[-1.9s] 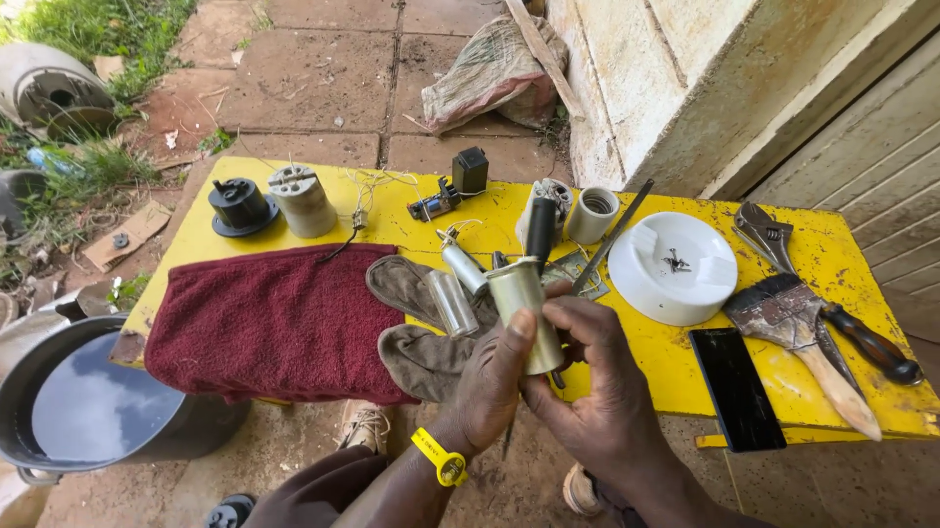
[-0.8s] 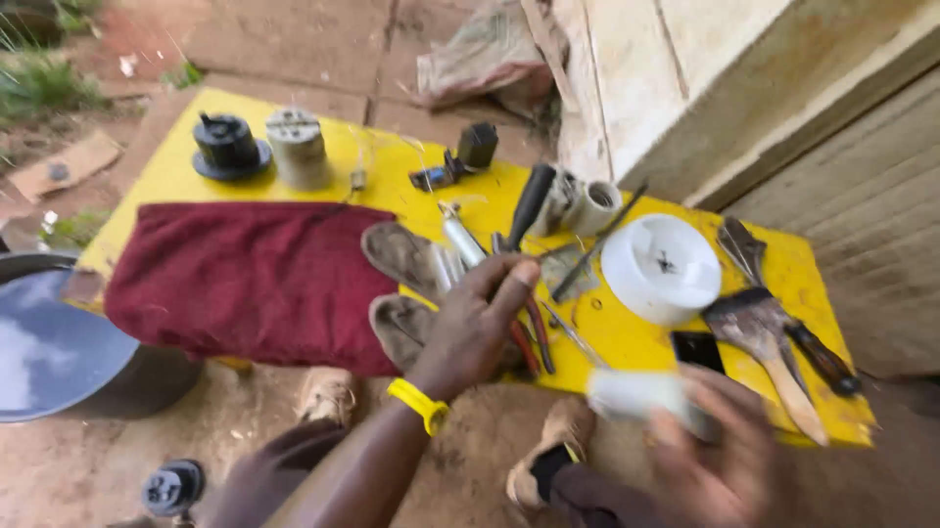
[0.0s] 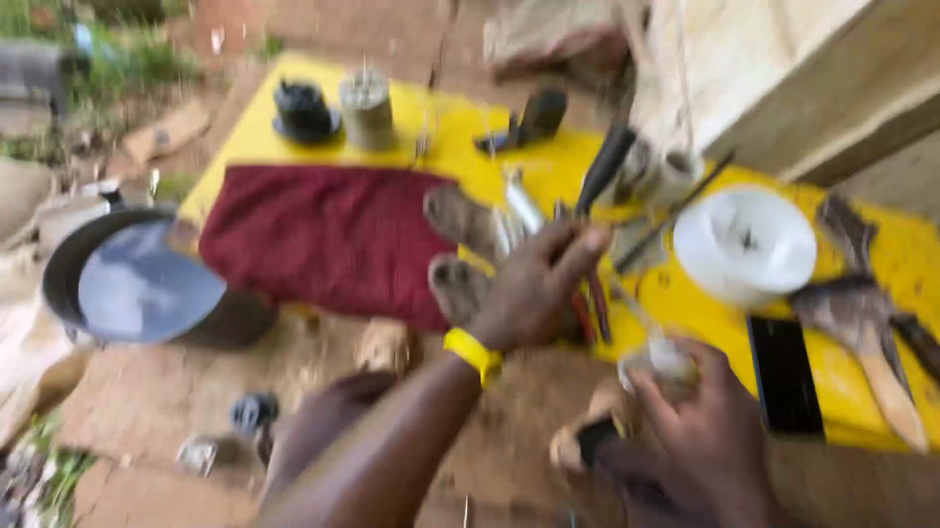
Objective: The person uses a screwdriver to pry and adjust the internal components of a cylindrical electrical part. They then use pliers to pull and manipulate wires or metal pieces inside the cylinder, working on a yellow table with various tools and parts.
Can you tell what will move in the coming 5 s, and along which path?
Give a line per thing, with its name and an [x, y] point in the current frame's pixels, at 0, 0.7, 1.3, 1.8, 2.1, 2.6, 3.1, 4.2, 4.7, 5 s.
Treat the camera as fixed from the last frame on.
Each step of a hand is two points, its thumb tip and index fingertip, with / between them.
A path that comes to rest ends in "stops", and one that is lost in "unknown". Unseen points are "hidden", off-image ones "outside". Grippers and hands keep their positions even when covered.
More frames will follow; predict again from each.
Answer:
silver metal cylindrical capacitor can: [661, 367] [742, 348] [808, 333] [759, 320] [744, 309] [663, 330] [520, 234] [500, 226] [480, 214] [480, 213]
long black-handled screwdriver: [567, 242] [573, 250] [606, 278] [632, 288] [634, 297] [606, 308] [509, 239] [493, 240] [474, 232] [475, 230]
red-handled pliers: [593, 298] [593, 298] [593, 298] [593, 298] [593, 298] [593, 298] [580, 262] [586, 264] [675, 291] [633, 322]
left hand: [599, 238]/[605, 244] [610, 252]/[613, 253] [641, 305]/[645, 306] [674, 327]/[671, 322] [685, 326]/[693, 314] [685, 368]/[671, 317] [543, 205]/[525, 191] [511, 184]/[498, 189] [483, 177]/[473, 178] [485, 176]/[476, 175]
right hand: [634, 378]/[674, 342] [739, 354]/[798, 330] [887, 318]/[814, 301] [826, 307]/[773, 287] [805, 303]/[770, 278] [695, 326]/[695, 287] [552, 325]/[591, 306] [593, 291]/[602, 287] [683, 362]/[678, 316] [629, 372]/[590, 366]

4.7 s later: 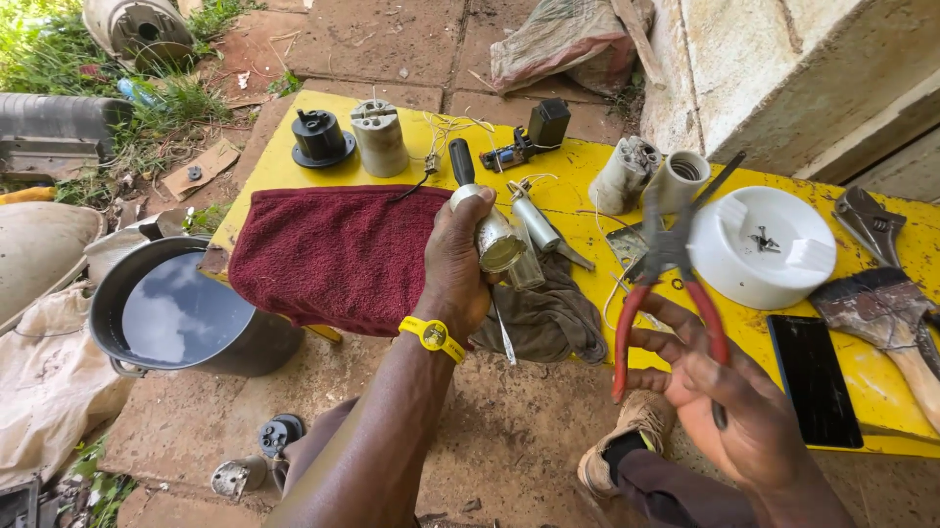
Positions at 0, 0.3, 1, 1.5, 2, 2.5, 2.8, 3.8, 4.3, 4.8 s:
silver metal cylindrical capacitor can: [488, 229] [488, 229] [506, 232] [511, 233] [505, 236] [506, 236] [511, 240] [491, 233] [541, 241] [621, 310]
long black-handled screwdriver: [483, 246] [484, 245] [496, 251] [503, 252] [499, 254] [496, 253] [505, 254] [492, 249] [505, 215] [598, 277]
red-handled pliers: [668, 290] [631, 322] [547, 351] [551, 342] [553, 346] [555, 347] [568, 338] [588, 365] [619, 291] [619, 293]
left hand: [488, 194]/[480, 196] [490, 194]/[483, 194] [512, 203]/[501, 202] [520, 207]/[510, 205] [515, 207]/[503, 208] [508, 202]/[498, 205] [514, 204]/[507, 208] [476, 191]/[495, 192] [557, 228]/[533, 181] [645, 335]/[648, 272]
right hand: [685, 361]/[677, 316] [633, 372]/[596, 368] [557, 400]/[521, 383] [557, 389]/[523, 380] [551, 363]/[528, 395] [564, 388]/[516, 378] [580, 375]/[531, 369] [591, 409]/[572, 417] [607, 336]/[619, 321] [614, 351]/[650, 255]

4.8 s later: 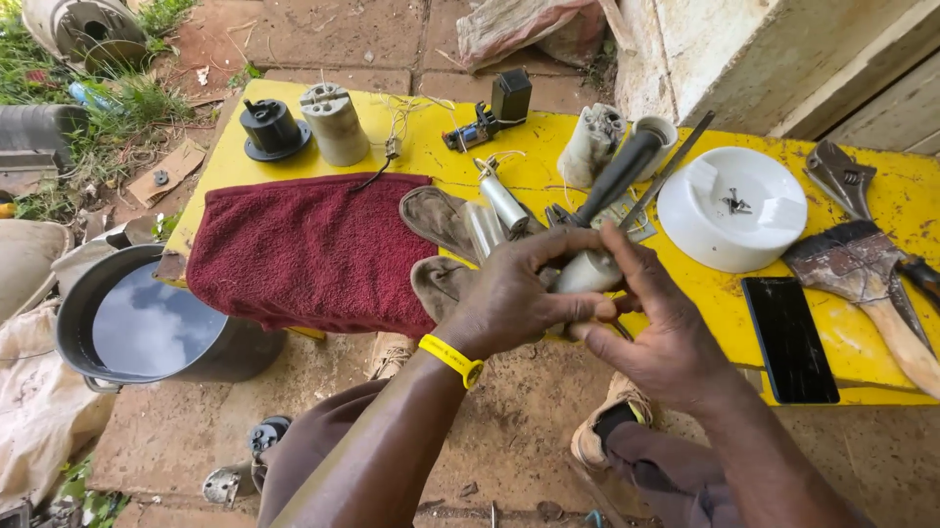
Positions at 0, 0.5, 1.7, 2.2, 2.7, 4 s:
silver metal cylindrical capacitor can: [585, 282] [718, 303] [623, 299] [597, 279] [561, 245] [542, 258]
long black-handled screwdriver: [558, 249] [508, 227] [559, 308] [556, 312] [530, 292] [514, 263]
left hand: [608, 306]/[609, 241] [548, 217]/[554, 199] [625, 264]/[604, 314] [611, 249]/[595, 282] [575, 218]/[555, 250] [559, 214]/[547, 222]
right hand: [582, 324]/[610, 223] [688, 317]/[724, 260] [663, 234]/[645, 253] [644, 260]/[630, 259] [595, 295]/[598, 273] [595, 299]/[587, 282]

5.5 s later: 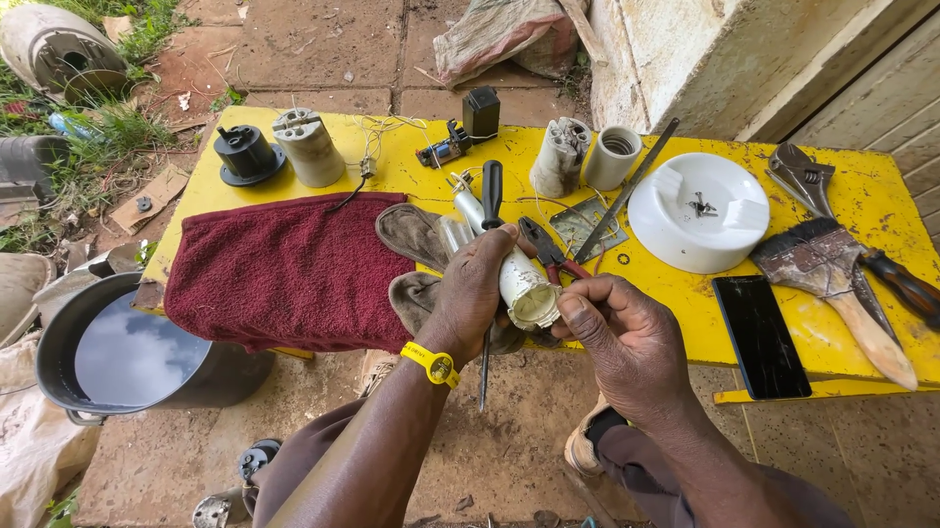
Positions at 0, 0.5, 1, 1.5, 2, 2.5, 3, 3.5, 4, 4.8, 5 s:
silver metal cylindrical capacitor can: [520, 283] [503, 271] [502, 272] [507, 269] [509, 269] [513, 268] [505, 265] [518, 271] [492, 258] [504, 255] [507, 259]
long black-handled screwdriver: [488, 276] [466, 266] [463, 268] [465, 263] [464, 263] [470, 265] [454, 262] [464, 257] [443, 256] [478, 259] [483, 263]
left hand: [516, 230]/[535, 251] [492, 216]/[512, 238] [493, 217]/[510, 238] [497, 217]/[511, 240] [495, 216]/[510, 241] [497, 221]/[511, 242] [482, 213]/[496, 234] [489, 219]/[496, 234] [465, 209]/[482, 229] [503, 214]/[496, 221] [508, 216]/[504, 225]
right hand: [574, 304]/[561, 303] [594, 294]/[581, 281] [631, 283]/[620, 270] [551, 307]/[556, 296] [547, 295]/[551, 292] [551, 291]/[552, 296] [539, 293]/[545, 287] [548, 283]/[546, 283] [588, 278]/[584, 277] [554, 294]/[550, 288] [556, 294]/[548, 293]

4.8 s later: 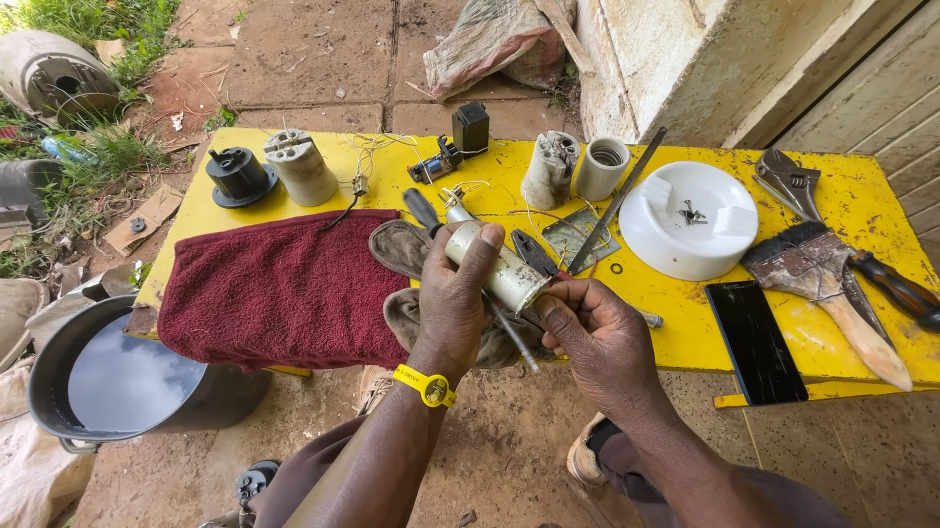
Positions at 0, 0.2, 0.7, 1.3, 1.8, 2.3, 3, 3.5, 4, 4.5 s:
silver metal cylindrical capacitor can: [496, 267] [499, 270] [597, 233] [602, 236] [573, 256] [524, 292] [534, 307] [538, 305] [527, 288] [485, 270]
long black-handled screwdriver: [468, 274] [474, 278] [451, 261] [540, 301] [537, 291] stops
red-handled pliers: [552, 279] [552, 279] [552, 279] [552, 279] [552, 279] [552, 279] [562, 288] [579, 289] [626, 285] [618, 319]
left hand: [494, 226]/[487, 233] [499, 229]/[495, 237] [479, 266]/[487, 238] [541, 309]/[539, 279] [521, 286]/[534, 223] [533, 307]/[537, 273] [552, 326]/[550, 286] [560, 337]/[546, 294] [543, 318]/[538, 271] [485, 275]/[492, 248]
right hand: [547, 304]/[543, 298] [549, 304]/[541, 303] [640, 267]/[627, 277] [643, 269]/[634, 277] [617, 280]/[609, 296] [597, 306]/[588, 303] [563, 333]/[575, 282] [605, 307]/[603, 331] [653, 323]/[647, 332] [597, 355]/[584, 376]

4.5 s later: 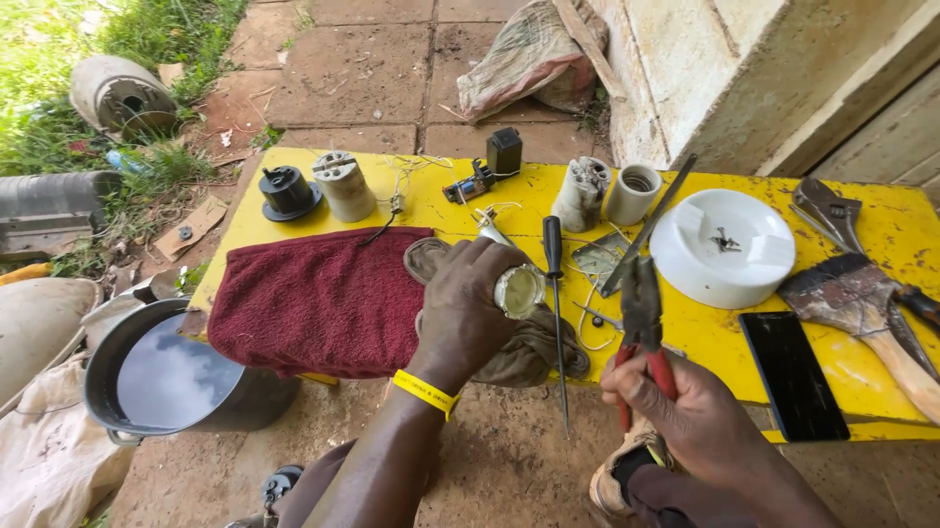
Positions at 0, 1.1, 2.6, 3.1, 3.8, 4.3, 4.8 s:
silver metal cylindrical capacitor can: [513, 287] [503, 294] [485, 304] [512, 295] [507, 308] [508, 311] [488, 305]
red-handled pliers: [643, 340] [581, 386] [572, 391] [593, 376] [582, 383] [577, 396] [568, 404]
left hand: [512, 292]/[519, 266] [521, 282]/[522, 272] [503, 275]/[503, 278] [519, 283]/[530, 274] [510, 284]/[525, 287] [511, 279]/[522, 285] [520, 269]/[510, 268]
right hand: [622, 376]/[607, 397] [575, 405]/[581, 430] [575, 405]/[585, 439] [587, 409]/[566, 406] [577, 415]/[562, 420] [573, 422]/[575, 441] [597, 411]/[598, 460]

